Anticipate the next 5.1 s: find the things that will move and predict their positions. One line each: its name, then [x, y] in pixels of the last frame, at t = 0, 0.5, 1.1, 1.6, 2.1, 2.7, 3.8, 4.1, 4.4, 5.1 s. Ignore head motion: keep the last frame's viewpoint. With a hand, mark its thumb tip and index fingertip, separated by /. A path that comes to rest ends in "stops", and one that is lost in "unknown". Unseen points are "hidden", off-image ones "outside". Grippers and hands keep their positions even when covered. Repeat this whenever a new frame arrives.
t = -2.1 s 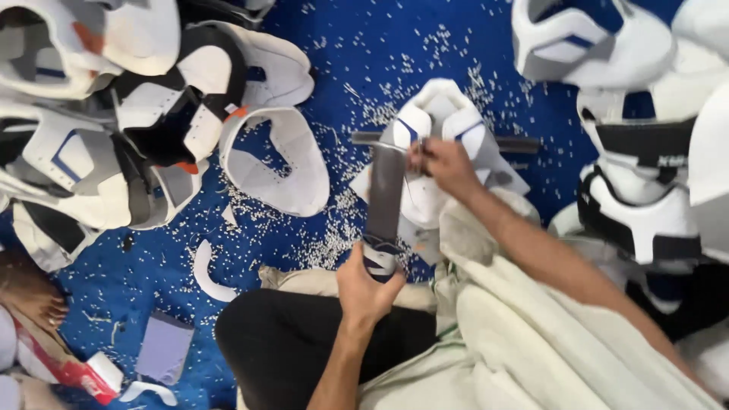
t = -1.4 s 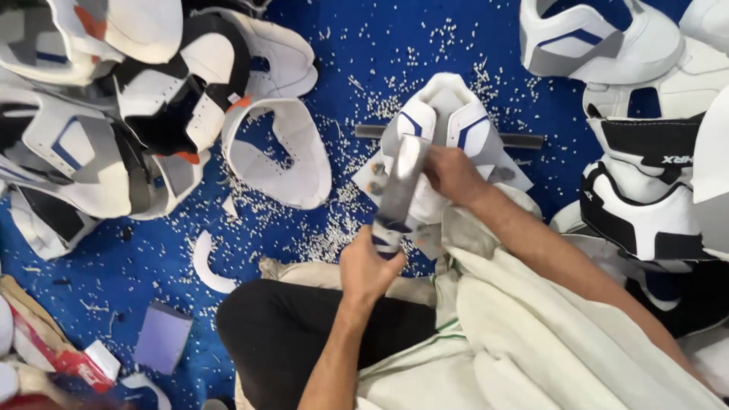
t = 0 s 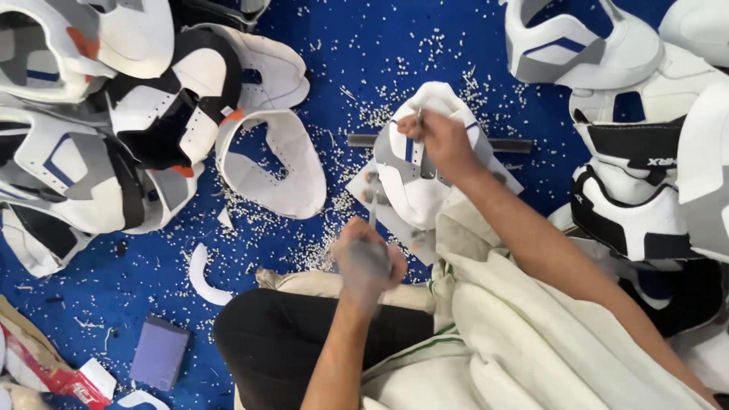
flat metal bar with wrapped handle: [369, 257] [325, 374] [358, 257] [366, 259] [375, 261] [375, 261] [375, 261] [375, 261] [375, 261] [383, 249]
thin metal hole punch: [419, 123] [432, 99] [501, 88] [495, 128] [513, 159] [529, 148] hidden hidden hidden [465, 133]
white and grey shoe upper with blue stripes: [431, 154] [431, 154] [431, 154] [423, 139] hidden hidden hidden hidden hidden hidden
white and grey shoe upper with blue stripes: [581, 46] [581, 46] [581, 46] [581, 46] [581, 46] [581, 46] [477, 144] [481, 56] [456, 138] [454, 141]
translucent square cutting board: [421, 205] [421, 205] [421, 205] [421, 205] [437, 153] [448, 170] [437, 191] stops
left hand: [398, 249]/[376, 239] [381, 337]/[310, 319] [363, 306]/[334, 293] [390, 126]/[375, 120] [390, 161]/[362, 133] [405, 174]/[389, 144] [430, 151]/[449, 109] [437, 112]/[457, 80] [423, 196]/[441, 176] [388, 288]/[354, 245]
right hand: [416, 122]/[408, 120] [428, 89]/[420, 95] [496, 81]/[483, 83] [482, 136]/[481, 123] [500, 165]/[508, 141] [518, 152]/[535, 132] [488, 153]/[485, 110] [511, 86]/[499, 48] [478, 209]/[463, 173] [456, 141]/[455, 139]

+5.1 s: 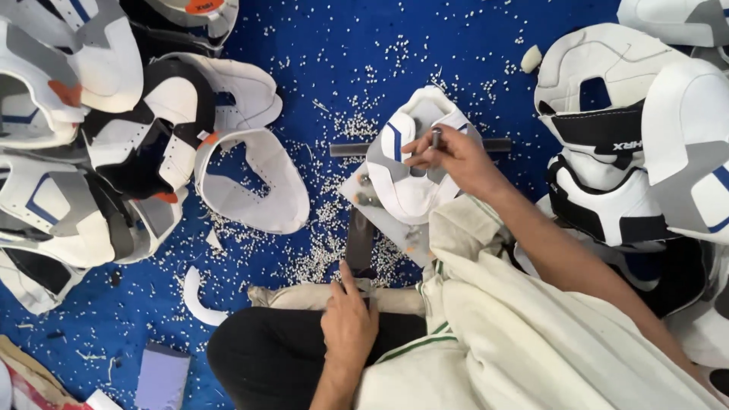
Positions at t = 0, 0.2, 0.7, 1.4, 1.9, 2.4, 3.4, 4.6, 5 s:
flat metal bar with wrapped handle: [359, 268] [355, 274] [299, 366] [317, 354] [353, 281] [367, 275] [384, 193] [353, 260] [275, 380]
thin metal hole punch: [435, 142] [432, 148] [426, 168] [435, 139] [432, 131] [439, 125] [451, 107] [398, 176] [405, 144]
left hand: [376, 302]/[339, 261] [368, 311]/[336, 275] [396, 315]/[357, 278] [399, 302]/[359, 285] [403, 266]/[374, 248] [405, 256]/[380, 247] [403, 263]/[375, 247] [387, 277]/[367, 256] [380, 308]/[343, 291]
right hand: [427, 150]/[426, 149] [423, 154]/[422, 154] [420, 174]/[409, 163] [429, 150]/[423, 154] [428, 131]/[421, 135] [432, 133]/[426, 135] [447, 98]/[441, 106] [403, 171]/[390, 166] [402, 146]/[397, 146]

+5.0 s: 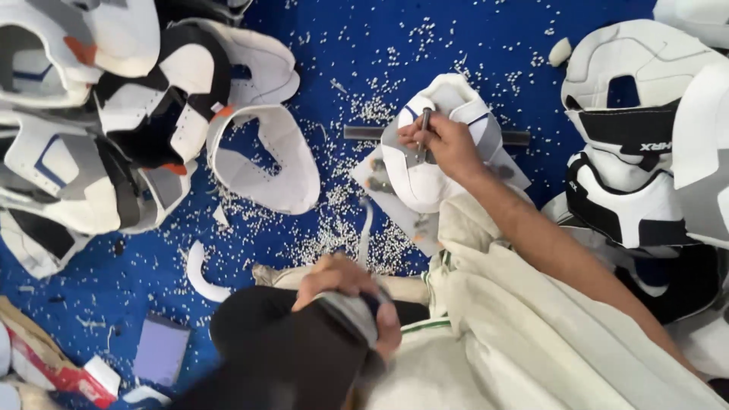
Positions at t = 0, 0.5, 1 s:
flat metal bar with wrapped handle: [298, 359] [309, 341] [372, 256]
left hand: [391, 296]/[355, 276] [383, 261]/[366, 257] [398, 247]/[374, 234]

